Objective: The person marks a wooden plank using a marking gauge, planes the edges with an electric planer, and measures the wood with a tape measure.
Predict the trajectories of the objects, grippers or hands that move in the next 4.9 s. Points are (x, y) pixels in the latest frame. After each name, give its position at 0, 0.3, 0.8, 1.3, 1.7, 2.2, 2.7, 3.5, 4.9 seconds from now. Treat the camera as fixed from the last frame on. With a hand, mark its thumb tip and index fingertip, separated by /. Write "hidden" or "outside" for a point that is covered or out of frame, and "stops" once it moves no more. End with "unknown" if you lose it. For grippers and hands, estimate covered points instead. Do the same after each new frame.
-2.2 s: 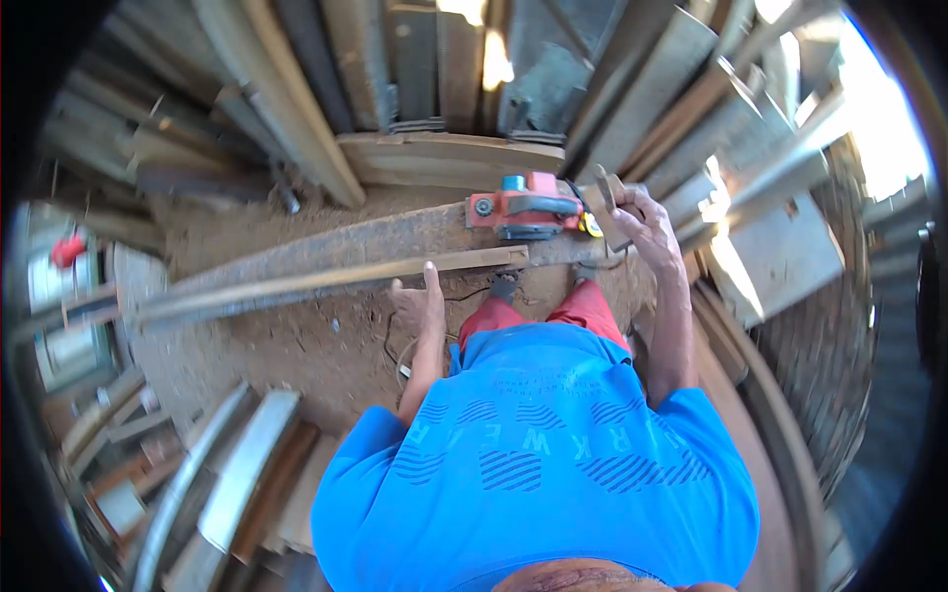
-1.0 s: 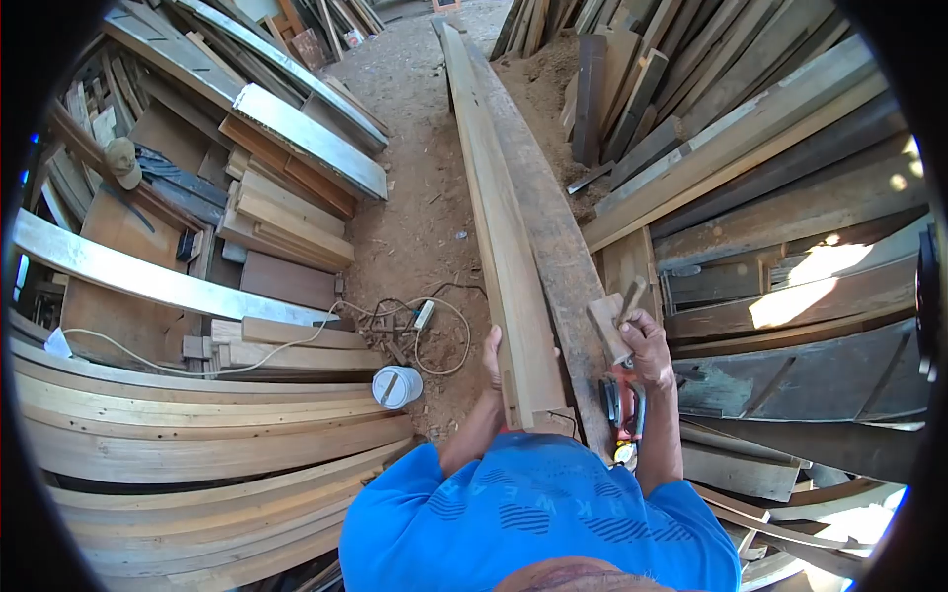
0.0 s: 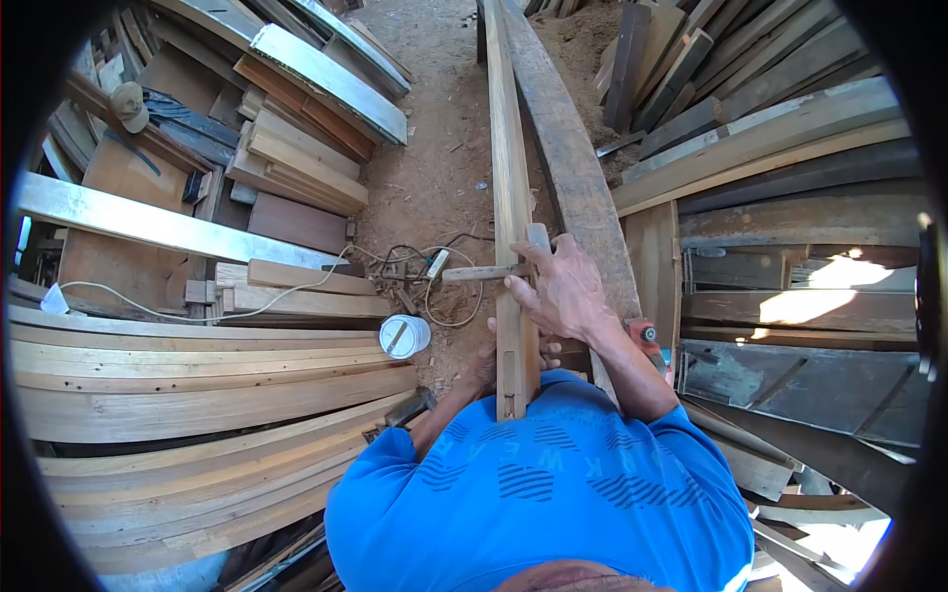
long light wooden plank: (511, 192) (523, 196) (572, 212) (548, 201) (555, 212) (557, 197) (561, 194) (573, 220) (573, 197)
wooden marking gauge: (511, 268) (521, 250) (561, 173) (523, 141) (565, 317) (559, 247) (568, 266) (584, 293) (583, 244)
left hand: (489, 314)/(548, 326) (512, 322)/(524, 290) (554, 279)/(577, 245) (501, 244)/(568, 246) (536, 283)/(558, 252) (558, 300)/(555, 253) (562, 314)/(573, 278) (576, 303)/(590, 306) (612, 290)/(585, 265)
right hand: (518, 283)/(523, 245) (532, 257)/(538, 244) (567, 141)/(583, 150) (536, 140)/(539, 106) (615, 348)/(599, 299) (596, 256)/(584, 240) (596, 283)/(591, 268) (600, 303)/(594, 291) (593, 248)/(591, 239)

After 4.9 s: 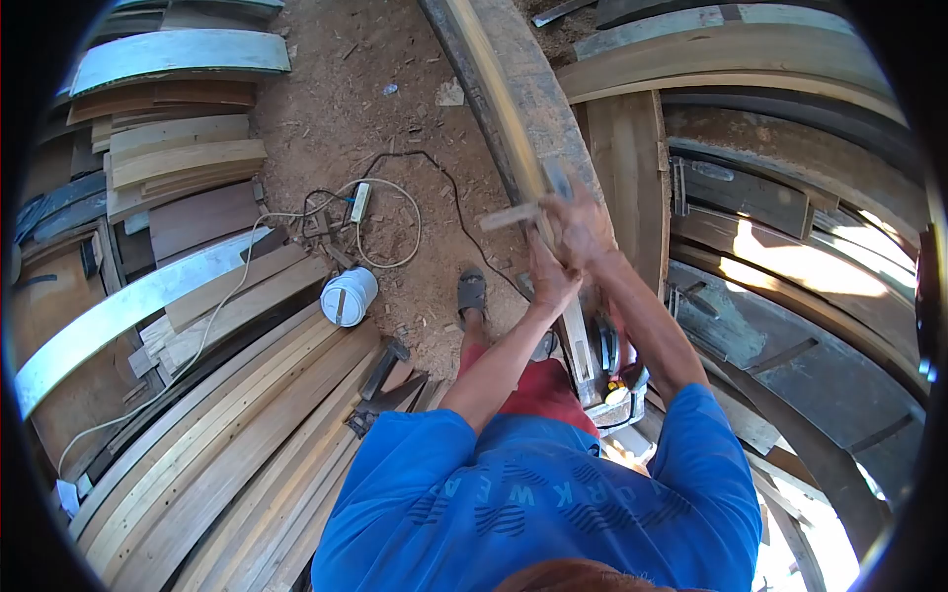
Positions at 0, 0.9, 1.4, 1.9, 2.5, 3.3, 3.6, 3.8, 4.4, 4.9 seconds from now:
long light wooden plank: (507, 118) (482, 57) (476, 40) (467, 20) outside outside outside outside outside outside
wooden marking gauge: (530, 210) (500, 113) (492, 93) (457, 23) outside outside outside outside outside outside
left hand: (582, 257)/(539, 221) (563, 189)/(512, 151) (553, 141)/(512, 114) (536, 138)/(488, 104) (509, 64)/(461, 41) (491, 17)/(445, 1) (492, 23)/(443, 6) (492, 17)/(441, 6) (486, 21)/(443, 7) (482, 16)/(437, 3)
right hand: (548, 217)/(542, 200) (512, 119)/(514, 110) (508, 97)/(509, 89) (468, 23)/(472, 18) outside outside outside outside outside outside

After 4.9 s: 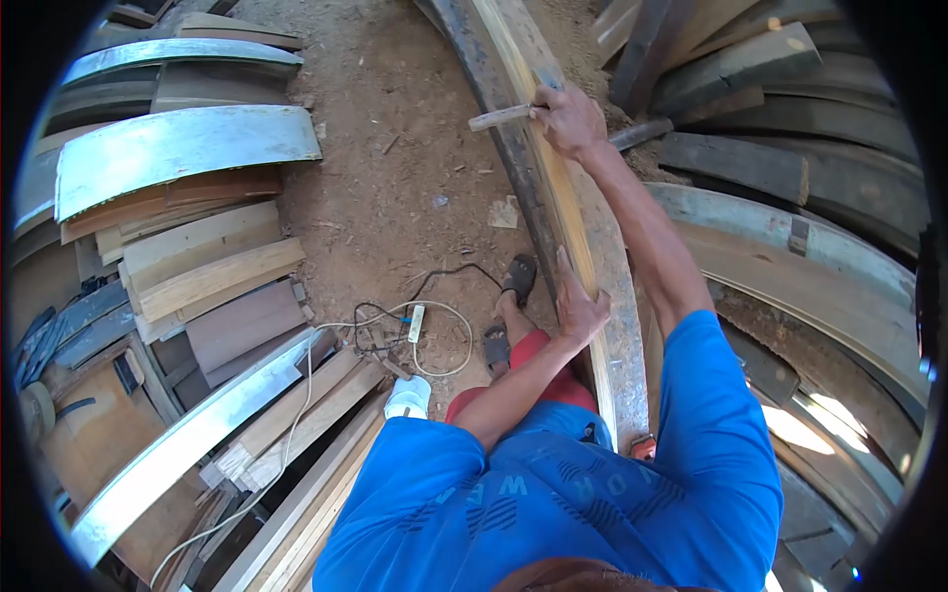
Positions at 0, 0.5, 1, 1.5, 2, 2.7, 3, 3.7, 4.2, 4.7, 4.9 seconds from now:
long light wooden plank: (558, 178) (533, 113) (524, 91) (505, 48) (492, 18) outside outside outside outside outside outside
wooden marking gauge: (521, 111) (520, 102) (491, 34) outside outside outside outside outside outside outside outside
left hand: (603, 288)/(557, 249) (571, 159)/(524, 121) (547, 111)/(499, 73) (538, 78)/(486, 44) (506, 10)/outside outside outside outside outside outside outside
right hand: (537, 116)/(544, 112) (531, 95)/(536, 92) (502, 39)/(505, 34) outside outside outside outside outside outside outside outside

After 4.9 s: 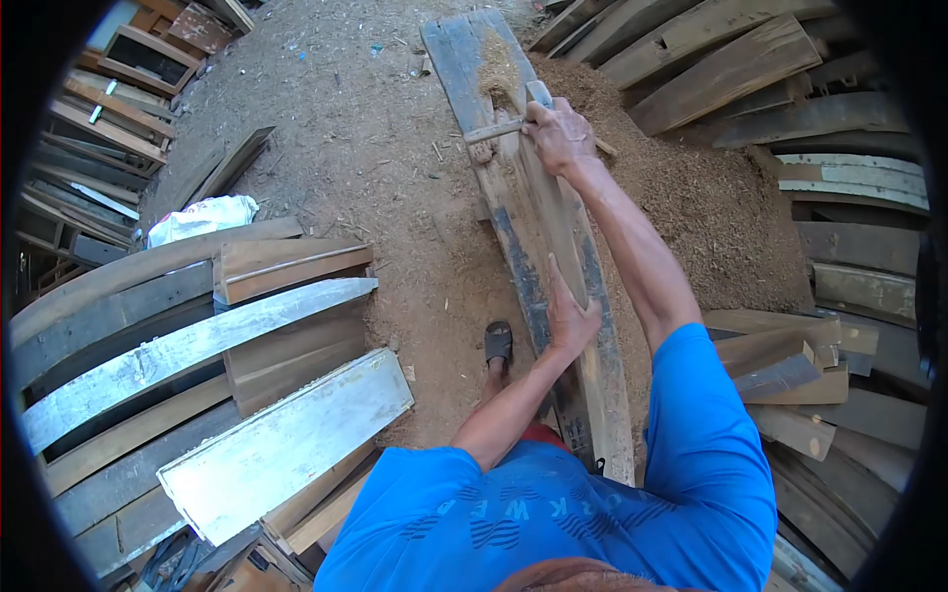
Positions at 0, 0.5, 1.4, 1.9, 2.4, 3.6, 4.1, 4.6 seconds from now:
long light wooden plank: (595, 355) (602, 372) (605, 408) (612, 514) (607, 555) (606, 580) (603, 583) outside
wooden marking gauge: (514, 126) (551, 235) (673, 456) (539, 557) (500, 566) (433, 543) (460, 583) outside
left hand: (590, 297)/(544, 255) (601, 300)/(556, 259) (579, 422)/(605, 415) (594, 493)/(615, 491) (601, 546)/(619, 545) (601, 584)/(613, 583) (601, 586)/(612, 585) outside
right hand: (525, 127)/(529, 119) (564, 241)/(571, 231) (669, 462)/(677, 454) (534, 562)/(536, 558) (495, 567)/(497, 564) (436, 545)/(434, 540) (464, 587)/(461, 580) outside

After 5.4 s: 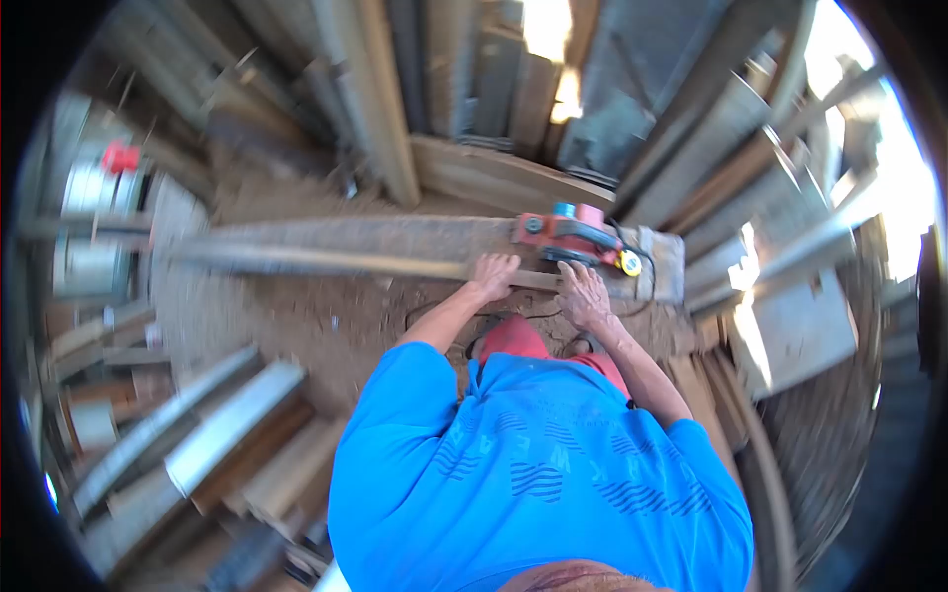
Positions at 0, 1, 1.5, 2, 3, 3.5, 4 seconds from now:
long light wooden plank: (370, 265) (362, 315) (394, 298) (392, 294) (404, 295) (397, 284) (399, 279)
yellow tape measure: (630, 262) (630, 262) (630, 262) (625, 263) (670, 260) stops
left hand: (508, 289)/(510, 265) (482, 345)/(487, 344) (478, 328)/(489, 325) (478, 327)/(489, 322) (475, 323)/(493, 311) (476, 310)/(497, 296) (479, 307)/(500, 299)
right hand: (561, 300)/(565, 263) (533, 351)/(535, 335) (651, 251)/(636, 232) (626, 268)/(620, 239) (668, 264)/(680, 245) (690, 319)/(695, 317) (585, 252)/(587, 232)

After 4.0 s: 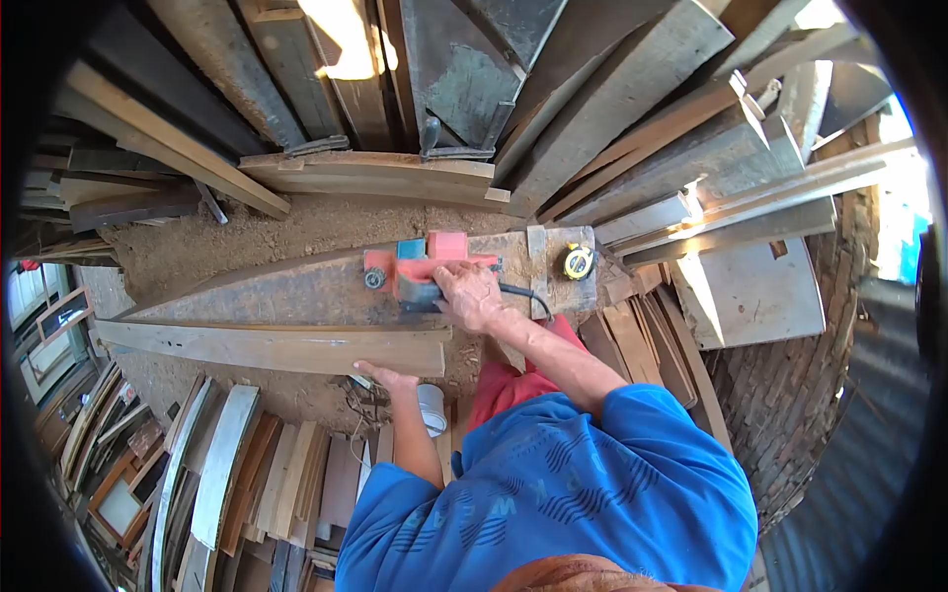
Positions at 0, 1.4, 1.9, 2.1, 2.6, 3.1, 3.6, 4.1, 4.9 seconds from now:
long light wooden plank: (274, 348) (259, 372) (255, 408) (249, 398) (244, 391) stops
red electric planer: (430, 274) (436, 278) (422, 282) (411, 288) (390, 297) (413, 308) (303, 320) (422, 315) (284, 324)
black planer power cord: (541, 303) (541, 303) (541, 303) (541, 303) (541, 303) (549, 316) (464, 342) (541, 355) (433, 347)
left hand: (353, 366)/(378, 337) (359, 364)/(376, 342) (409, 389)/(422, 381) (397, 359)/(410, 345) (395, 335)/(394, 338) (546, 329)/(524, 305) (503, 371)/(496, 368) (522, 380)/(515, 374) (478, 377)/(471, 376)
right hand: (442, 306)/(441, 277) (424, 323)/(422, 292) (424, 330)/(416, 308) (410, 336)/(406, 319) (374, 346)/(395, 321) (405, 344)/(406, 317) (275, 353)/(296, 338) (424, 348)/(411, 321) (253, 356)/(277, 346)

